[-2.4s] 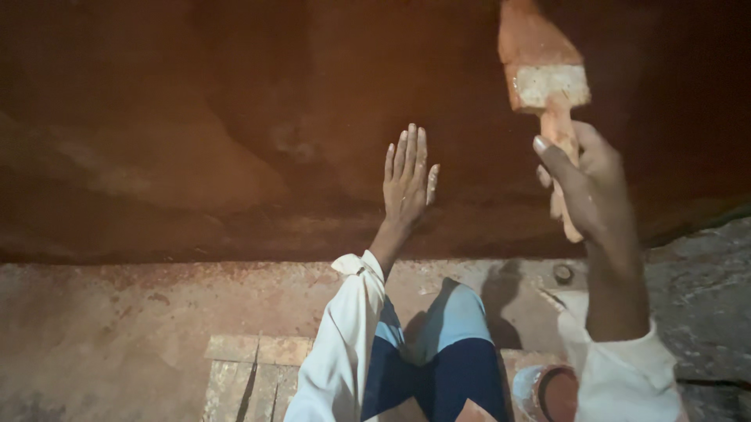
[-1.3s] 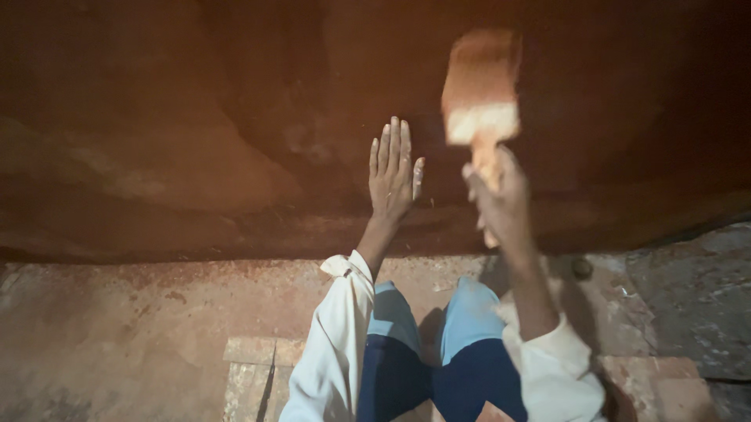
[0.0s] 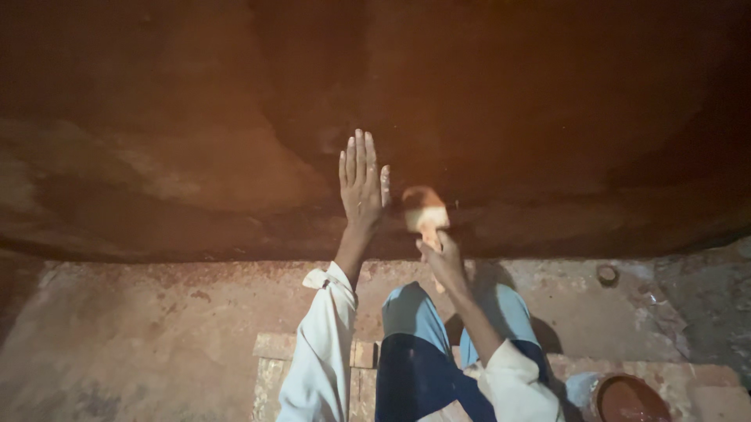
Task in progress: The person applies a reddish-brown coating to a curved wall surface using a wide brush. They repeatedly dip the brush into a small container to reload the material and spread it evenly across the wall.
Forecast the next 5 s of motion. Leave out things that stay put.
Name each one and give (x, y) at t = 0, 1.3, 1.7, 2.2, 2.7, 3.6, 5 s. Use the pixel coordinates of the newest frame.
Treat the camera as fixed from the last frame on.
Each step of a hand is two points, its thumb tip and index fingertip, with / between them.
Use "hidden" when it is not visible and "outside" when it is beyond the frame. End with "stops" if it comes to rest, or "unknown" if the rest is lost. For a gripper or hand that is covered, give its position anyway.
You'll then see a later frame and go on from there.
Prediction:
wide paint brush: (427, 220) (524, 188) (533, 181) (469, 180) (495, 172) (457, 173) (420, 177)
left hand: (382, 166)/(366, 137) (384, 181)/(365, 154) (379, 183)/(359, 155) (367, 186)/(345, 161) (405, 188)/(388, 159) (403, 180)/(387, 150) (375, 191)/(360, 162)
right hand: (416, 240)/(423, 237) (524, 205)/(509, 199) (518, 191)/(513, 188) (468, 196)/(452, 191) (479, 202)/(499, 191) (442, 205)/(460, 192) (408, 205)/(424, 191)

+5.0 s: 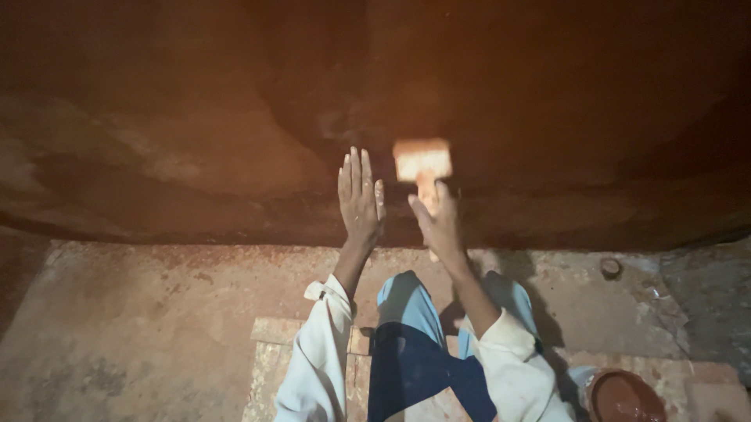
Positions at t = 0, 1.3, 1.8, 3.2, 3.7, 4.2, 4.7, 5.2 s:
wide paint brush: (424, 168) (435, 181) (560, 124) (470, 144) (434, 192) (425, 98) (419, 210) (584, 194)
left hand: (378, 181)/(363, 152) (370, 183)/(352, 153) (431, 178)/(416, 146) (404, 169)/(389, 137) (389, 169)/(372, 138) (381, 171)/(365, 143) (387, 182)/(364, 154) (391, 170)/(367, 141)
right hand: (411, 196)/(428, 182) (452, 193)/(433, 205) (545, 165)/(545, 157) (458, 178)/(463, 172) (421, 213)/(424, 210) (412, 149)/(422, 148) (410, 237)/(415, 228) (569, 200)/(558, 189)

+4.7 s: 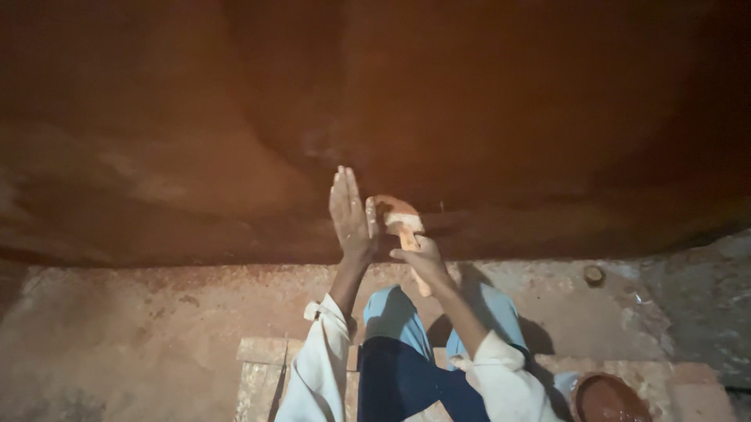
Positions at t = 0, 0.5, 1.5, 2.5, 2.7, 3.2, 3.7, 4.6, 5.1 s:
wide paint brush: (404, 225) (561, 205) (559, 200) (546, 138) (489, 192) (495, 142) (453, 233) (432, 228) (438, 123)
left hand: (370, 199)/(346, 172) (373, 187)/(349, 160) (384, 192)/(363, 163) (414, 204)/(396, 175) (422, 197)/(406, 167) (421, 193)/(407, 160) (410, 189)/(396, 158) (392, 190)/(377, 161) (373, 196)/(357, 168)
right hand: (396, 252)/(401, 243) (548, 211)/(537, 201) (547, 209)/(534, 200) (510, 185)/(525, 171) (479, 225)/(499, 208) (481, 185)/(501, 180) (440, 254)/(461, 243) (418, 250)/(438, 242) (421, 165)/(443, 158)

